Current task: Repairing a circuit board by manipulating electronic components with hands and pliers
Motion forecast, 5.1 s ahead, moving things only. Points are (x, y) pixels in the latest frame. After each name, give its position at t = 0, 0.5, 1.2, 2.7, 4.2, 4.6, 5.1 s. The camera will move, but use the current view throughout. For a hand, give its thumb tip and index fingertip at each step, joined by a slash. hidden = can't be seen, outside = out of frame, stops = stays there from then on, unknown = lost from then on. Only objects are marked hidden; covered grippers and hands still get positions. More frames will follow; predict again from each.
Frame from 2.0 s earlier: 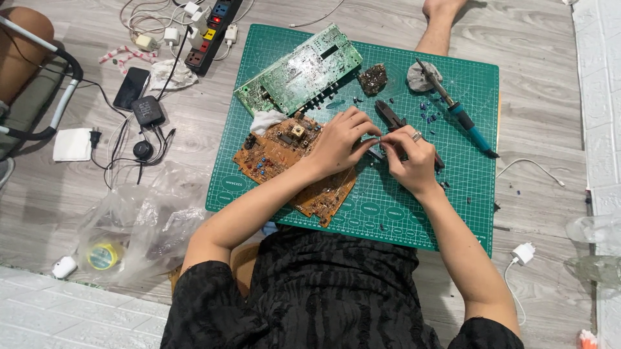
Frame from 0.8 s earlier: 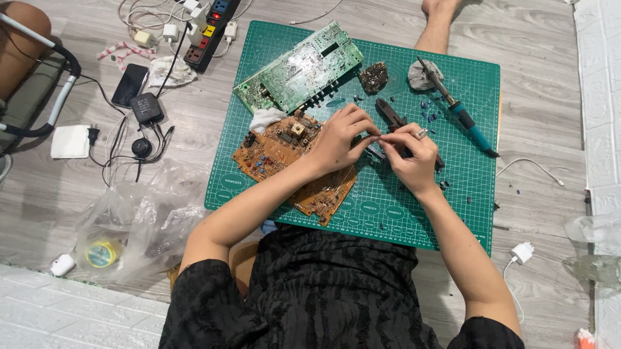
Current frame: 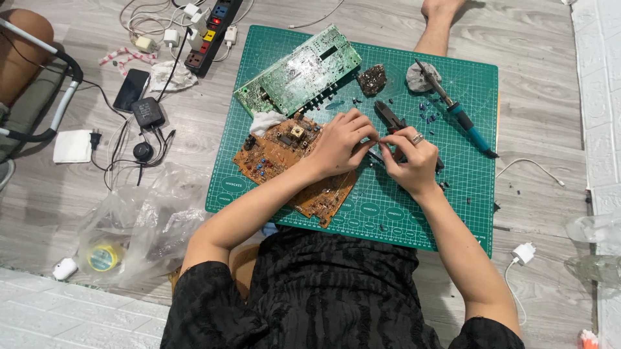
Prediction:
left hand: (375, 139)/(372, 140) (376, 138)/(378, 137) (376, 140)/(377, 144) (380, 149)/(381, 129) stops

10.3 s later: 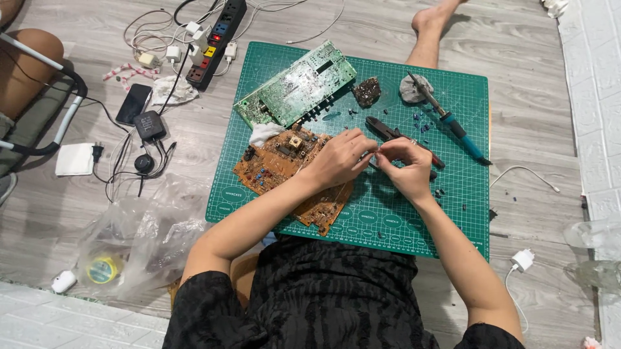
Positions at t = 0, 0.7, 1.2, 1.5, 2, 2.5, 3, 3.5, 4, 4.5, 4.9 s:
left hand: (373, 150)/(378, 145) (371, 157)/(378, 139) (369, 156)/(381, 144) (370, 154)/(381, 141) (374, 154)/(374, 132) (371, 154)/(377, 154) (373, 153)/(375, 153) (371, 152)/(376, 150) (369, 151)/(374, 150) (369, 148)/(373, 147) (368, 148)/(375, 140)

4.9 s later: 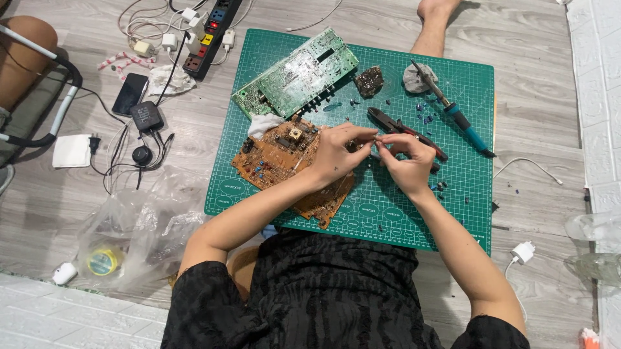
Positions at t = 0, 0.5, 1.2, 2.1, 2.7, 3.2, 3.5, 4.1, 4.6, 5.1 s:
left hand: (369, 141)/(376, 133) (375, 152)/(387, 126) (371, 141)/(383, 120) (373, 150)/(386, 123) (371, 146)/(382, 116) (372, 143)/(380, 116) (377, 144)/(383, 133) (377, 144)/(379, 143) stops
right hand: (379, 142)/(383, 142) (386, 137)/(387, 139) (382, 139)/(383, 137) (383, 138)/(390, 129) (385, 136)/(398, 120) (386, 141)/(401, 119) (381, 147)/(398, 119) (379, 142)/(381, 142) stops

